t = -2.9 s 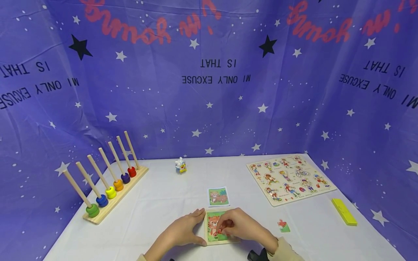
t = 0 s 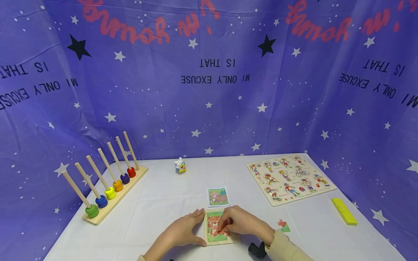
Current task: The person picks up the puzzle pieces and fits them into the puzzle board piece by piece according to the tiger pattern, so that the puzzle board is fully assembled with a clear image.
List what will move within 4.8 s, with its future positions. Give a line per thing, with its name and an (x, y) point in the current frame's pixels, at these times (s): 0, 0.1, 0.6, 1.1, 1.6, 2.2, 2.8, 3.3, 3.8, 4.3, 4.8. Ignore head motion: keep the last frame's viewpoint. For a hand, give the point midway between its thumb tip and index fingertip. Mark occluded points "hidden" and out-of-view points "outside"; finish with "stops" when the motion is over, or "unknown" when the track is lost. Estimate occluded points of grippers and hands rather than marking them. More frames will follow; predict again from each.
red and green puzzle corner piece: (283, 226) (283, 226) (283, 226) hidden hidden (283, 225) (285, 224) (285, 225) (285, 225) (285, 225) (275, 223)
right hand: (220, 232) (220, 232) (228, 228) (247, 224) (261, 227) (276, 227) (282, 228) (282, 228) (282, 227) (282, 227) (274, 221)

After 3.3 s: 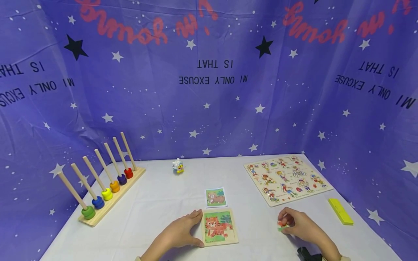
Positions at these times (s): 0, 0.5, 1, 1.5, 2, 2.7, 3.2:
red and green puzzle corner piece: (282, 225) (282, 225) (283, 225) (272, 223) (256, 227) (235, 231) (230, 232)
right hand: (279, 228) (280, 227) (280, 227) (271, 221) (256, 225) (235, 228) (227, 231)

